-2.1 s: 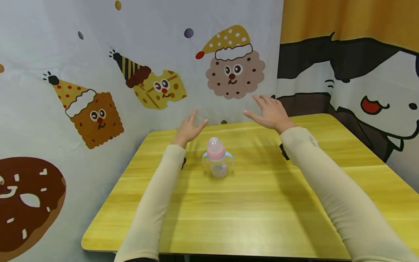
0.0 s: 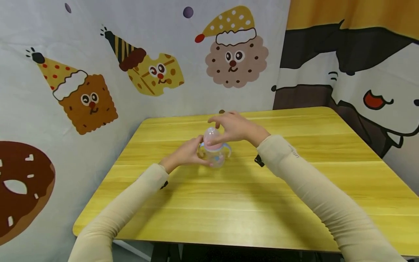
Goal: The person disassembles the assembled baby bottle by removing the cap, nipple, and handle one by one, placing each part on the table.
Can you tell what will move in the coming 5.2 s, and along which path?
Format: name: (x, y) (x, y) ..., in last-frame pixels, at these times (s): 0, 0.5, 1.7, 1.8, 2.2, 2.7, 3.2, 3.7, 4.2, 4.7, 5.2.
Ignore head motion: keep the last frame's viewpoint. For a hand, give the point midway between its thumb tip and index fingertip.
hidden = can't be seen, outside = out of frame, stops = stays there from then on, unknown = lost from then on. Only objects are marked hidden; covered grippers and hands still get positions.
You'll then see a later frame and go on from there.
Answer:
clear dome bottle cap: (211, 135) (212, 135) (212, 136) (211, 136) (212, 136) (213, 135) (214, 135) (215, 135) (217, 134) (216, 125) (225, 112)
pink nipple ring with straw: (213, 144) (213, 144) (214, 146) (213, 146) (213, 147) (214, 146) (216, 146) (216, 145) (217, 143) (214, 138) (213, 134)
right hand: (209, 133) (210, 141) (209, 141) (209, 141) (208, 140) (209, 140) (210, 139) (212, 137) (215, 138) (213, 130) (220, 114)

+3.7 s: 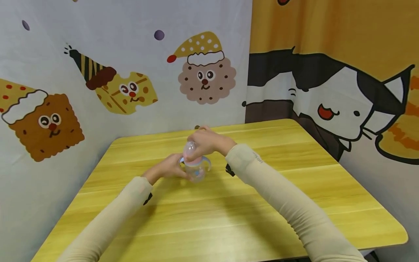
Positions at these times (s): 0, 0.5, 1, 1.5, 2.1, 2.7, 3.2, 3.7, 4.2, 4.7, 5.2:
clear baby bottle body: (195, 172) (196, 170) (191, 165) (190, 165) (187, 162) (186, 161) (184, 159) stops
clear dome bottle cap: (191, 149) (193, 148) (191, 139) (199, 126) (220, 119) (237, 122) (244, 124) (245, 129) (248, 136) (250, 140) (250, 141)
pink nipple ring with straw: (192, 159) (193, 157) (190, 152) (189, 148) (188, 144) (189, 144) (190, 143) stops
light blue bottle handle ring: (194, 164) (195, 162) (190, 158) (189, 156) (187, 153) (187, 152) (187, 151) (188, 150) stops
left hand: (196, 169) (197, 167) (191, 161) (189, 161) (186, 157) (185, 156) (186, 156) (186, 154) (184, 156) stops
right hand: (187, 152) (190, 153) (188, 144) (194, 129) (217, 121) (235, 123) (242, 124) (244, 128) (248, 133) (250, 137) (251, 138)

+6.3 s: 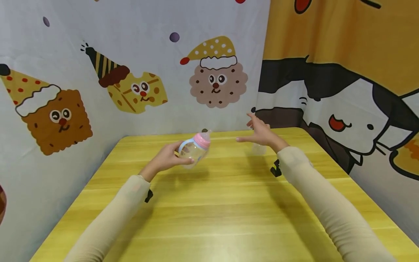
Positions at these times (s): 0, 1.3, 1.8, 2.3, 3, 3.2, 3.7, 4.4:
clear baby bottle body: (194, 154) (206, 151) (206, 153) (206, 156) (206, 159) (205, 162) (205, 166) (209, 169)
pink nipple ring with straw: (203, 140) (216, 139) (216, 138) (216, 140) (215, 143) (215, 145) (215, 148) (220, 150)
light blue bottle handle ring: (198, 146) (210, 142) (210, 143) (209, 145) (208, 148) (208, 150) (209, 155) (213, 157)
left hand: (193, 155) (207, 152) (207, 154) (208, 155) (207, 161) (207, 164) (205, 171) (207, 173)
right hand: (243, 125) (219, 140) (217, 141) (217, 143) (216, 146) (214, 148) (213, 154) (218, 154)

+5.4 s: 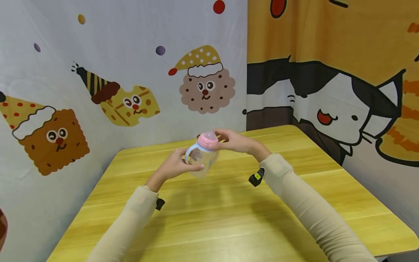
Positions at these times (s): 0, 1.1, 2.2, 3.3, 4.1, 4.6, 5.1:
pink nipple ring with straw: (209, 140) (208, 140) (206, 134) (203, 112) (215, 104) (226, 120) (235, 133)
right hand: (208, 142) (209, 141) (206, 138) (204, 118) (217, 109) (226, 123) (234, 138)

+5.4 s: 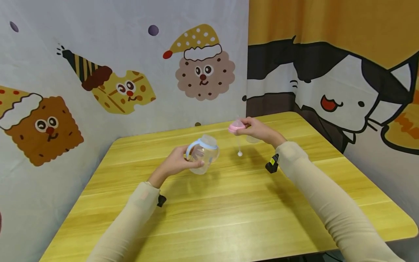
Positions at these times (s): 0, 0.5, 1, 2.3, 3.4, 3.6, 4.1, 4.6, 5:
clear baby bottle body: (204, 155) (200, 155) (194, 153) (185, 152) (186, 147) (188, 144) (190, 142) (193, 139) (194, 138)
pink nipple ring with straw: (237, 127) (235, 128) (229, 124) (227, 129) (223, 130) stops
light blue bottle handle ring: (205, 145) (202, 145) (196, 143) (186, 141) (187, 136) (189, 134) (190, 131) (193, 128) (194, 128)
left hand: (204, 158) (202, 157) (196, 156) (186, 155) (186, 150) (189, 148) (190, 145) (193, 142) (195, 141)
right hand: (236, 129) (233, 129) (228, 124) (230, 130) (226, 114) (222, 109) (211, 114) (211, 127) (208, 140)

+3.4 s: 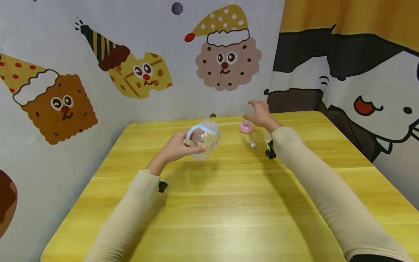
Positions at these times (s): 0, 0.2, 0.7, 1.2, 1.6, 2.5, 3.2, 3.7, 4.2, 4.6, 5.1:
clear baby bottle body: (205, 140) (207, 138) (210, 136) (213, 133) (214, 132) (215, 135) (211, 137) (207, 137) (203, 137) stops
light blue bottle handle ring: (206, 129) (209, 127) (210, 125) (214, 122) (216, 121) (217, 123) (215, 109) (213, 95) (220, 96) (226, 107) (226, 115)
left hand: (205, 144) (208, 142) (210, 140) (213, 136) (215, 135) (217, 138) (212, 140) (207, 140) (205, 140) stops
right hand: (248, 108) (244, 103) (235, 107) (234, 122) (229, 135) (229, 138) (229, 126) (226, 113) (232, 114) (238, 120) (238, 126)

